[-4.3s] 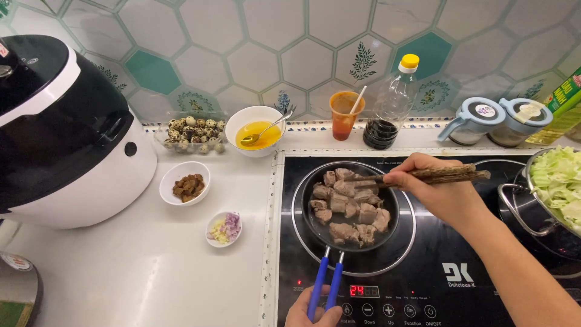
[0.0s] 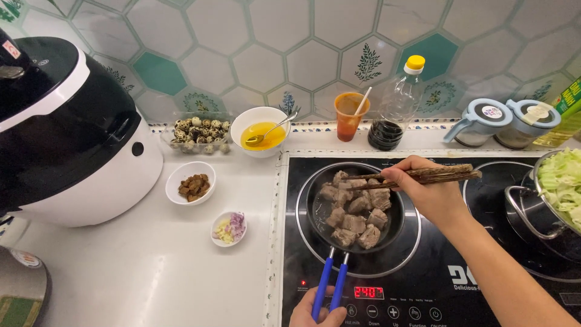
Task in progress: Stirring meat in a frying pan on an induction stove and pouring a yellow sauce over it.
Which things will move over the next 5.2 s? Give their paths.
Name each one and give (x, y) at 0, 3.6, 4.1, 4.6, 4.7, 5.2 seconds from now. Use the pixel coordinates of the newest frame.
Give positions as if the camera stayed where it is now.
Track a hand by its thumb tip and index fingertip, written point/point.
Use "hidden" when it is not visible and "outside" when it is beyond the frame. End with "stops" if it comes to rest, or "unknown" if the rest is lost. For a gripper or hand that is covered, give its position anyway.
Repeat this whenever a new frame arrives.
pair of wooden chopsticks: (411, 178) (434, 181) (424, 196) (442, 182) (434, 178) (401, 216)
right hand: (387, 172)/(385, 177) (413, 179)/(419, 180) (407, 189)/(411, 193) (418, 177)/(418, 180) (413, 170)/(416, 179) (374, 223)/(379, 224)

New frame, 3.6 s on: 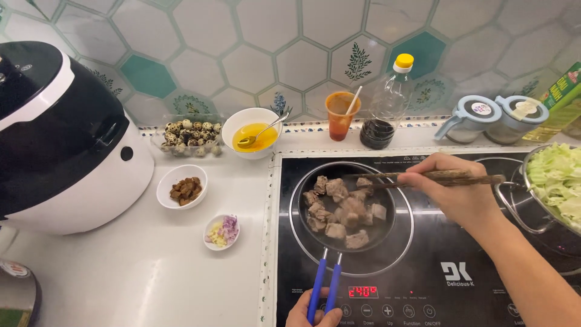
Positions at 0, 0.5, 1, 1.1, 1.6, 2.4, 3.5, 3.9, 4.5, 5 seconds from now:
pair of wooden chopsticks: (425, 179) (415, 195) (433, 180) (426, 176) (394, 215) (398, 182) (420, 191) (435, 190) (434, 195) (401, 228)
right hand: (404, 178)/(410, 179) (397, 188)/(402, 192) (408, 175)/(409, 179) (404, 169)/(407, 178) (367, 223)/(371, 224) (380, 181)/(381, 187) (404, 179)/(406, 193) (411, 186)/(412, 195) (424, 176)/(412, 196) (387, 227)/(390, 236)

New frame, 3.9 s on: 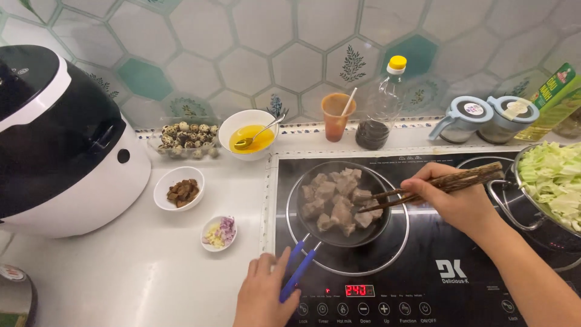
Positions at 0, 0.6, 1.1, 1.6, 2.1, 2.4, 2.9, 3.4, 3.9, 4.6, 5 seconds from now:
pair of wooden chopsticks: (428, 187) (427, 192) (396, 224) (371, 232) (377, 246) (377, 254) stops
white bowl of yellow sauce: (249, 134) (249, 134) (249, 134) (247, 130) (279, 144) (309, 164) (329, 179) (305, 167) (265, 157) (276, 167) (300, 174)
metal spoon: (261, 132) (261, 132) (261, 132) (261, 132) (261, 132) (261, 132) (347, 188) (348, 177) (362, 178) (390, 184) (345, 176)
left hand: (303, 293)/(296, 252) (365, 308)/(364, 303) (231, 151)/(228, 156) (236, 157)/(234, 150) (257, 174)/(262, 166) (284, 190)/(284, 186) (302, 202)/(292, 190) (284, 192)/(277, 184) (243, 184)/(237, 183) (256, 192)/(251, 185) (277, 195)/(271, 186)
right hand: (406, 184)/(407, 193) (418, 175)/(407, 194) (383, 225)/(385, 233) (361, 250)/(367, 245) (371, 256)/(362, 240) (396, 206)/(391, 182) (391, 171)/(375, 174) (391, 158)/(380, 161) (403, 162)/(389, 164) (433, 173)/(421, 174) (385, 157)/(371, 162)

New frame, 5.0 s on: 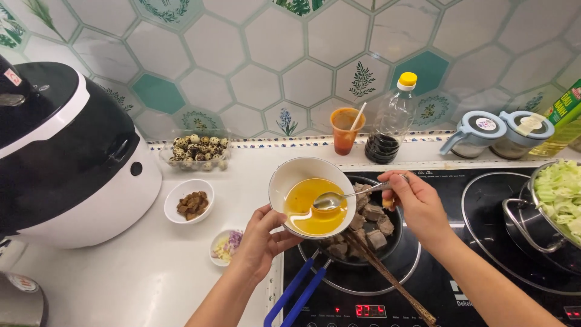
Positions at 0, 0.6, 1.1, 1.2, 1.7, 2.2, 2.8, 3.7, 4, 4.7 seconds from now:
white bowl of yellow sauce: (312, 197) (311, 195) (272, 188) (267, 188) (284, 195) (308, 201) (304, 199) (274, 197) (284, 199) (302, 201)
metal spoon: (354, 193) (354, 201) (384, 202) (388, 196) (398, 203) (351, 195) (347, 209) (389, 193) (381, 184) (346, 209)
left hand: (288, 215)/(281, 205) (289, 213)/(280, 203) (252, 209)/(244, 202) (246, 207)/(240, 203) (265, 213)/(256, 205) (285, 218)/(277, 207) (284, 217)/(276, 207) (254, 218)/(248, 212) (265, 217)/(257, 209) (280, 219)/(272, 210)
right hand: (395, 177)/(381, 181) (392, 183)/(381, 188) (422, 186)/(408, 189) (428, 189)/(413, 189) (440, 188)/(426, 190) (392, 179)/(378, 181) (387, 189)/(376, 194) (425, 183)/(413, 184) (429, 170)/(416, 171) (387, 189)/(375, 194)

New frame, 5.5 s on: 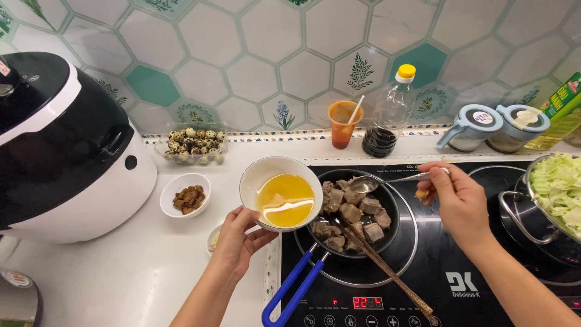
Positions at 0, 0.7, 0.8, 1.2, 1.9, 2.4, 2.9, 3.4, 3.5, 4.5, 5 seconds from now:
pair of wooden chopsticks: (386, 269) (386, 269) (386, 269) (361, 245) (384, 180) (387, 236) (433, 184) (413, 195) (405, 213) (395, 245) (418, 186)
white bowl of yellow sauce: (281, 193) (281, 171) (259, 156) (247, 146) (252, 142) stops
metal spoon: (390, 181) (262, 136) stops
left hand: (261, 213)/(252, 206) (262, 190)/(262, 188) (245, 179)/(246, 172) (241, 166)/(237, 161) (313, 279)/(298, 253) (320, 295)/(303, 262) (310, 295)/(303, 260) stops
right hand: (435, 169)/(419, 172) (374, 176)/(368, 169) (389, 205)/(377, 193) (370, 275)/(362, 264) (373, 187)/(378, 188) (374, 237)/(386, 237) (417, 177)/(427, 185) (398, 187)/(405, 198) (387, 209)/(396, 217) (375, 256)/(381, 254) (405, 184)/(404, 186)

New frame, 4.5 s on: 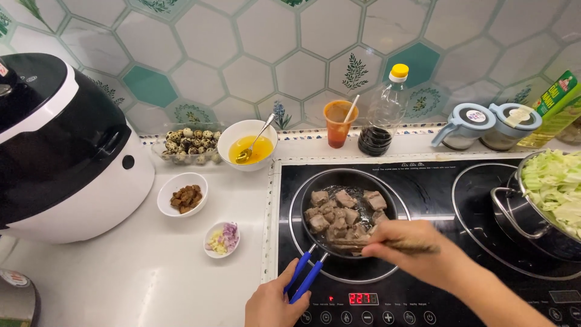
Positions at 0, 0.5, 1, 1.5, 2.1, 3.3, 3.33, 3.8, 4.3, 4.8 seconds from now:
pair of wooden chopsticks: (383, 245) (406, 187) (376, 233) (404, 192) (398, 208) (425, 205) (428, 203) (419, 200) (406, 213) (421, 173)
right hand: (367, 256)/(373, 255) (397, 185)/(396, 187) (361, 238)/(368, 241) (392, 189)/(393, 194) (386, 209)/(383, 210) (414, 188)/(416, 205) (419, 185)/(419, 201) (408, 193)/(409, 204) (393, 215)/(391, 216) (408, 160)/(411, 173)

